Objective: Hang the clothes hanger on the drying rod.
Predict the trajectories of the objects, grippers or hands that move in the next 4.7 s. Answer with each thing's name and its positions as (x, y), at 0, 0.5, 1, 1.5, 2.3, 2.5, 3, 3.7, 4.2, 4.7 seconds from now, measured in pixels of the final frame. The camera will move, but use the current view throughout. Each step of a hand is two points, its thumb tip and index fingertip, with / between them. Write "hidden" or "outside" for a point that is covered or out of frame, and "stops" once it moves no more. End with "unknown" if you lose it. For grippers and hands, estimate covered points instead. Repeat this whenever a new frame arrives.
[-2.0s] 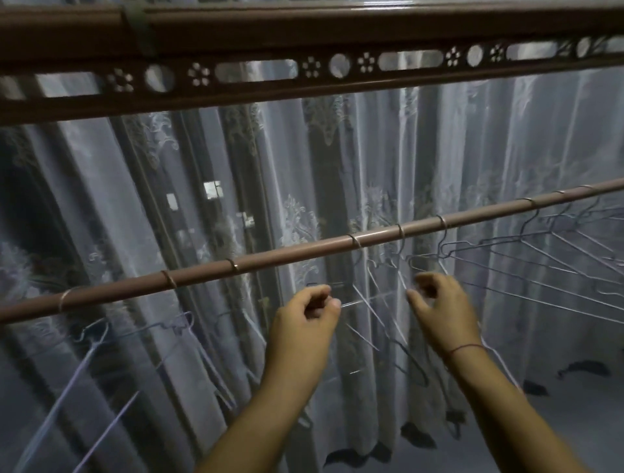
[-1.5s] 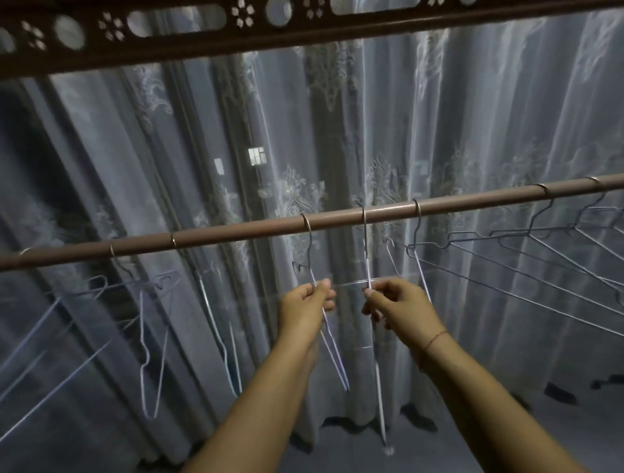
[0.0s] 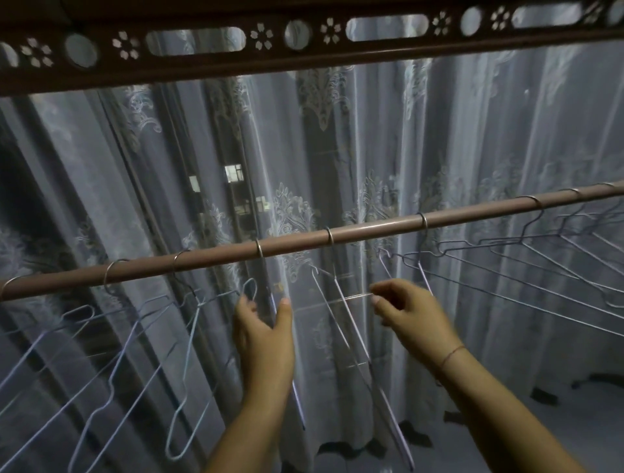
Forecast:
purple wire hanger: (421, 275) (421, 275) (479, 351) (433, 358) (417, 352) (443, 333) stops
teal wire hanger: (531, 283) (531, 283) (552, 301) (521, 303) (469, 302) (477, 309) stops
purple wire hanger: hidden (615, 281) (615, 281) (615, 281) (615, 281) (615, 281) (615, 281) (606, 299) (553, 301) (531, 300)
pale pink wire hanger: hidden hidden outside outside outside outside outside outside (614, 272) (590, 270)
left hand: (283, 297)/(246, 288) (431, 276)/(411, 262) (430, 291)/(435, 294) (388, 289)/(405, 289) (393, 278)/(381, 277) (419, 255)/(387, 243) (583, 230)/(566, 229) (562, 261)/(566, 250) (517, 261)/(509, 252) (513, 257)/(483, 252)
right hand: (371, 297)/(367, 288) (557, 257)/(556, 244) (543, 273)/(531, 274) (498, 267)/(487, 272) (460, 275)/(452, 279) (488, 267)/(484, 267) outside/(621, 225) (610, 249)/(605, 255) (571, 246)/(568, 250) (564, 250)/(559, 252)

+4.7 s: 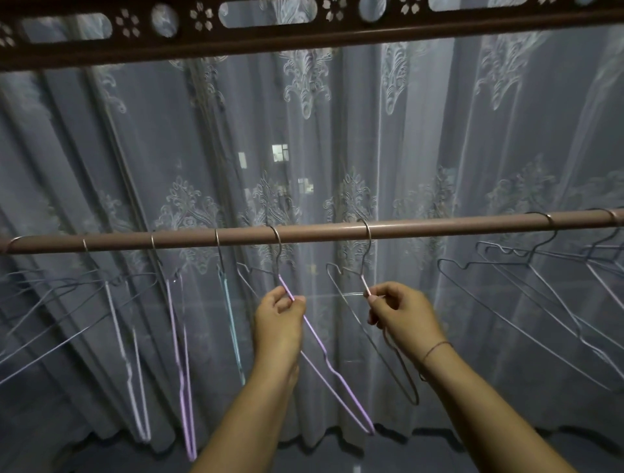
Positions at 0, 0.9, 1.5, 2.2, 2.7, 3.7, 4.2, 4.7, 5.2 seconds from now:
purple wire hanger: (312, 346) (295, 353) stops
light blue wire hanger: (536, 312) (536, 312) (587, 334) (542, 330) (474, 330) (486, 342) outside stops
lilac wire hanger: outside outside outside (607, 354) (541, 364) (541, 372) (568, 365) (528, 349) (528, 349)
left hand: (301, 295)/(286, 282) (358, 275)/(334, 249) (577, 300)/(571, 303) (492, 285)/(498, 283) (430, 290)/(432, 290) (448, 299)/(450, 301) (483, 275)/(428, 251) outside/(605, 276) (615, 305)/outside
right hand: (371, 295)/(364, 297) (422, 296)/(413, 293) (616, 301)/(612, 281) (553, 302)/(541, 294) (491, 307)/(483, 301) (514, 314)/(501, 305) (543, 317)/(525, 303) outside outside

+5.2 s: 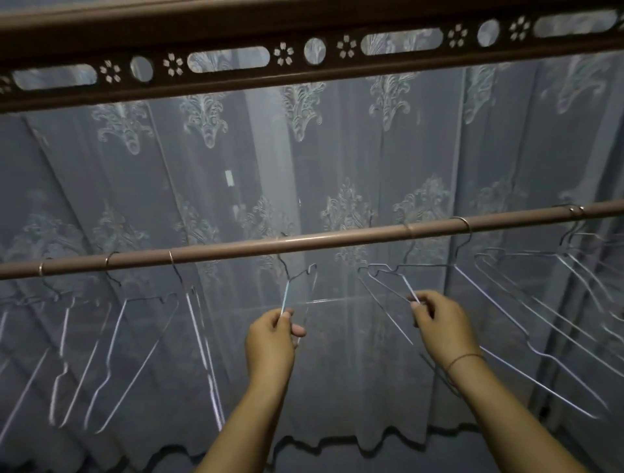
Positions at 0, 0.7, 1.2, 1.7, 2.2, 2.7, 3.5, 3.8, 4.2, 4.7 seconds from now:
sky blue wire hanger: (291, 317) (247, 337) (266, 333) (261, 343) (266, 352) stops
periwinkle wire hanger: (409, 322) (329, 319) (326, 327) (338, 316) (334, 324) (345, 328) stops
lavender wire hanger: (512, 332) (512, 332) (512, 332) (512, 332) (512, 332) (512, 332) (564, 312) (547, 321) (470, 324) (421, 334)
mint green wire hanger: hidden hidden hidden hidden hidden (600, 303) (575, 298) (564, 310) (490, 312) (447, 319)
left hand: (283, 311)/(298, 312) (245, 318)/(258, 311) (266, 307)/(280, 313) (264, 309)/(276, 313) (265, 301)/(234, 282) (425, 301)/(429, 290) (522, 287)/(528, 291) (503, 282)/(514, 284) (431, 284)/(442, 283) (396, 291)/(406, 289)
right hand: (415, 303)/(407, 301) (332, 300)/(323, 302) (330, 304)/(322, 304) (342, 300)/(333, 300) (338, 309)/(329, 310) (490, 274)/(480, 266) (578, 284)/(570, 275) (546, 288)/(538, 281) (477, 291)/(470, 286) (445, 296)/(437, 293)

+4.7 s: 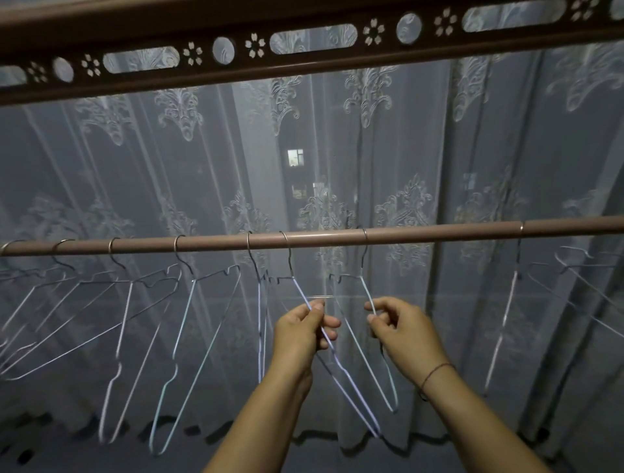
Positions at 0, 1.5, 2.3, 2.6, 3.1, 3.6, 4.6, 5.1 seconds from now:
mint green wire hanger: (371, 336) (373, 340) (399, 334) stops
pale pink wire hanger: (503, 327) (503, 327) (503, 327) (526, 318) (548, 334) (540, 324) (459, 331) (467, 335)
periwinkle wire hanger: hidden hidden outside outside outside (588, 332) (526, 320) (546, 336)
left hand: (321, 303)/(331, 301) (325, 306)/(300, 291) (524, 303)/(508, 285) (560, 306)/(557, 299) (571, 311)/(574, 309) (575, 294)/(577, 297) (468, 298)/(474, 294) (474, 299)/(475, 293)
right hand: (370, 312)/(362, 309) (373, 319)/(367, 316) outside outside outside (605, 299)/(590, 305) (529, 301)/(518, 306) (543, 305)/(531, 310)

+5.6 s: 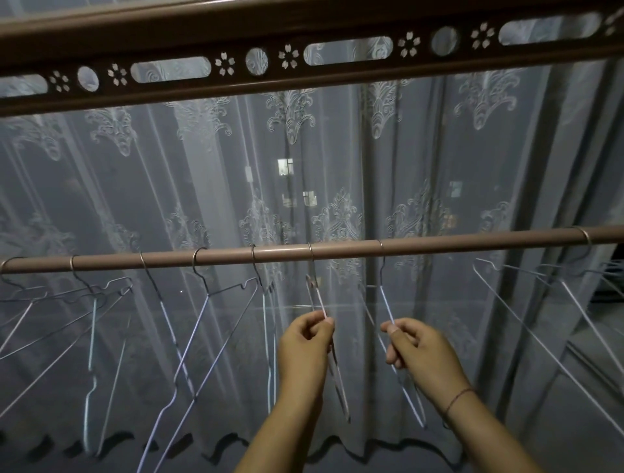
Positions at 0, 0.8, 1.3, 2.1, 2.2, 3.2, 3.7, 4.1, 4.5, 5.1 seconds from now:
pale pink wire hanger: (330, 346) (312, 341) (312, 341) (312, 341) (312, 341) (312, 341) (312, 341) hidden hidden hidden
periwinkle wire hanger: (395, 346) (419, 339) (438, 333) stops
pink wire hanger: (561, 341) (561, 341) (561, 341) (541, 347) (519, 346) (483, 335) (511, 327) stops
lavender wire hanger: hidden outside outside (606, 328) (575, 326) (527, 327) (528, 332) (477, 329) (434, 327) (434, 327)
left hand: (329, 317)/(325, 307) (427, 301)/(419, 281) (601, 317)/(577, 304) (543, 303)/(565, 305) (516, 305)/(537, 306) (466, 310)/(487, 315) (467, 297)/(440, 284) (589, 272)/(580, 252) outside outside
right hand: (387, 323)/(379, 334) (497, 322)/(490, 314) outside (618, 311)/(596, 304) (590, 309)/(570, 301) (550, 309)/(530, 298) (556, 312)/(539, 301) outside outside outside

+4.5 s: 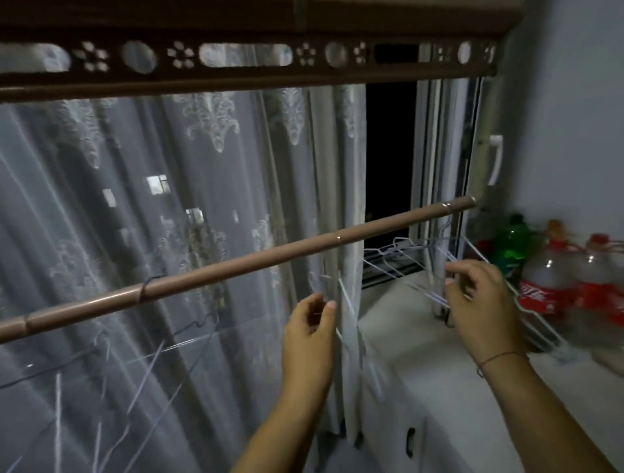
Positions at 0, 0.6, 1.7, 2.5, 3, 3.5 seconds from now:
light blue wire hanger: (349, 322) (359, 321) (283, 349) (261, 352) (295, 340) (295, 340)
periwinkle wire hanger: (429, 278) (442, 284) (379, 326) (357, 343) (370, 361) (370, 361)
lilac wire hanger: hidden hidden (446, 276) (446, 276) (458, 265) (468, 270)
left hand: (332, 299)/(328, 286) (356, 292)/(372, 292) (269, 308)/(286, 298) (258, 318)/(273, 312) (351, 262)/(351, 253) (366, 277)/(345, 268)
right hand: (449, 279)/(443, 265) (475, 287)/(468, 279) (374, 301)/(370, 299) (348, 323)/(343, 319) (466, 265)/(459, 258) (476, 264)/(467, 261)

